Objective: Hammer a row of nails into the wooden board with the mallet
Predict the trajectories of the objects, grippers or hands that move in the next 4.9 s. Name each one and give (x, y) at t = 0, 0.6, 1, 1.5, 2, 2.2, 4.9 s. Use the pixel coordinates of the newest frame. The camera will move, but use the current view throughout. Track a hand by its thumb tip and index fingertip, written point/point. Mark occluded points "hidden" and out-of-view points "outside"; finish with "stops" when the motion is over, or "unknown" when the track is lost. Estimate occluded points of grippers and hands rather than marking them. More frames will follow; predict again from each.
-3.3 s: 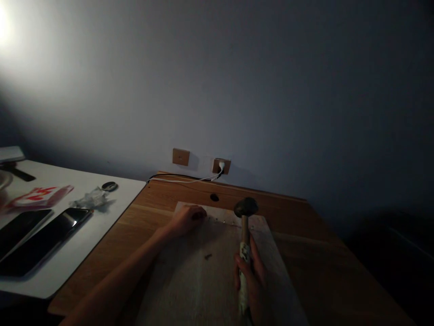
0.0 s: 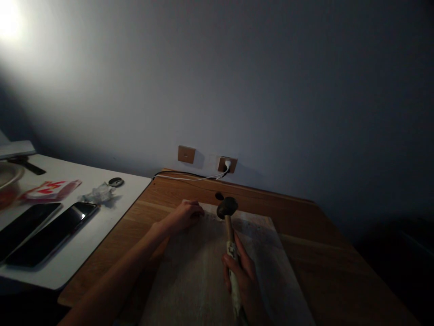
rubber mallet with wooden handle: (231, 244) (221, 242) (210, 243) (209, 245) (210, 245) (215, 245) (373, 300)
wooden board: (225, 264) (225, 264) (225, 264) (225, 264) (225, 264) (225, 264) (336, 291)
left hand: (195, 216)/(202, 217) (195, 217)/(198, 215) (196, 217)/(199, 214) (194, 217)/(198, 215) (195, 216)/(199, 215) (195, 216)/(198, 215) outside/(312, 311)
right hand: (225, 250)/(229, 231) (216, 250)/(221, 231) (206, 250)/(210, 229) (204, 251)/(209, 230) (206, 251)/(212, 230) (211, 253)/(217, 231) unknown

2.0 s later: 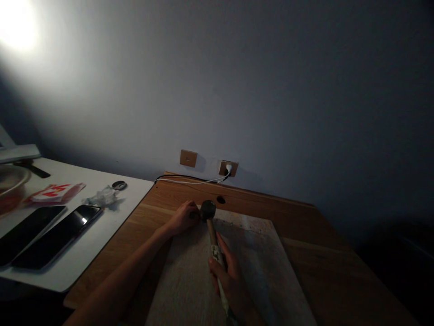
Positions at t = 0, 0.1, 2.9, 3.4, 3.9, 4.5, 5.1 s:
rubber mallet with wooden handle: (214, 247) (218, 247) (373, 301) (373, 301) (373, 301) (239, 273) (274, 272)
wooden board: (229, 267) (229, 267) (338, 294) (273, 279) (226, 267) stops
left hand: (197, 219)/(201, 218) (198, 219)/(201, 218) outside/(315, 313) outside/(247, 313) (159, 306)/(177, 268) (158, 243)/(190, 242) (187, 252)/(194, 249)

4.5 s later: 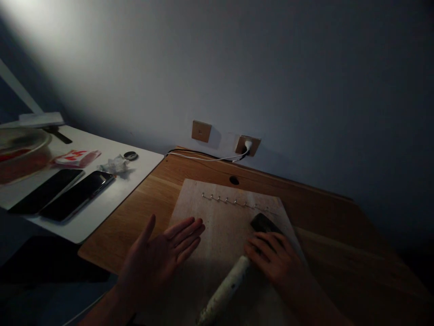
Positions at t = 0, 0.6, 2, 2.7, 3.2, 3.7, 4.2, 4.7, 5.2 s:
rubber mallet with wooden handle: (245, 258) (287, 264) stops
left hand: (158, 216)/(193, 220) (188, 230)/(197, 228) (204, 196)/(203, 193) (209, 190)/(212, 191) (211, 195)/(212, 196) (213, 195)/(215, 196) (220, 188)/(217, 189) (213, 188)/(211, 188) (214, 200)/(220, 198)
right hand: (261, 252)/(244, 248) (298, 256)/(278, 253) (270, 204)/(271, 209) (264, 201)/(258, 202) (255, 204)/(255, 210) (249, 202)/(246, 207) (247, 199)/(242, 203) (241, 199)/(233, 201) (235, 196)/(230, 197)

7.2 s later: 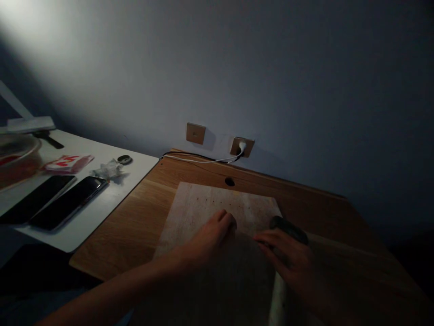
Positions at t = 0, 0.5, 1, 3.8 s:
left hand: (233, 231)/(235, 234) (219, 318)/(233, 295) unknown
right hand: (263, 245)/(254, 242) (291, 276)/(272, 259) (267, 268)/(254, 257) (269, 269)/(257, 254)

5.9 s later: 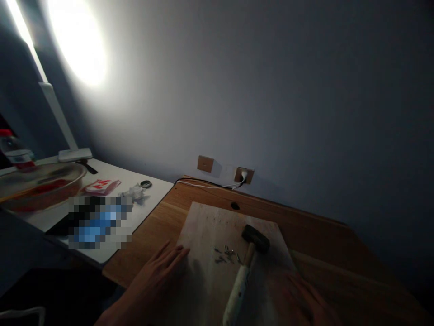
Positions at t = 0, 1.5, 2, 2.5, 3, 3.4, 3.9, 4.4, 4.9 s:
rubber mallet with wooden handle: (245, 264) (245, 264) (245, 264) (245, 264) (245, 264) (293, 279) (333, 284) (339, 277) (345, 267)
wooden board: (232, 260) (196, 248) (208, 251) (264, 278) (268, 275) (261, 273) stops
left hand: (179, 272)/(191, 254) (152, 232)/(149, 221) (167, 238)/(165, 227) (206, 273)/(212, 253) (226, 292)/(233, 276) (236, 292)/(241, 282) (254, 250)/(257, 247) (265, 254)/(268, 252) (286, 246)/(292, 248)
right hand: (289, 292)/(285, 279) (233, 284)/(232, 268) (256, 290)/(247, 280) unknown

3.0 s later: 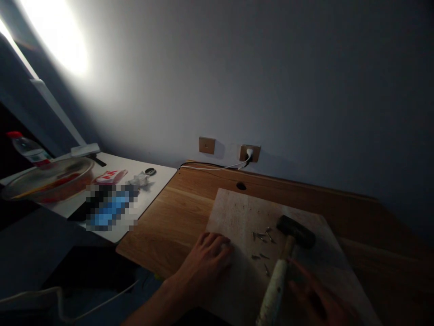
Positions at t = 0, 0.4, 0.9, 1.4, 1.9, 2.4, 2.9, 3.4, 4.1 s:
rubber mallet with wooden handle: (283, 259) (293, 262) (336, 273) (337, 272) (352, 274) (348, 270) (346, 269) (345, 268) (344, 266)
left hand: (229, 267)/(236, 253) (240, 268)/(245, 258) (260, 228)/(263, 225) (273, 231)/(276, 230) (297, 223)/(303, 225) (303, 222)/(310, 223) (304, 222)/(308, 223) (305, 224)/(309, 225) (302, 224)/(311, 215)
right hand: (296, 287)/(289, 264) (285, 273)/(281, 266) (330, 272)/(341, 260) (337, 271)/(346, 266) (349, 270)/(343, 267) (350, 270)/(349, 268) (345, 268)/(345, 265) unknown

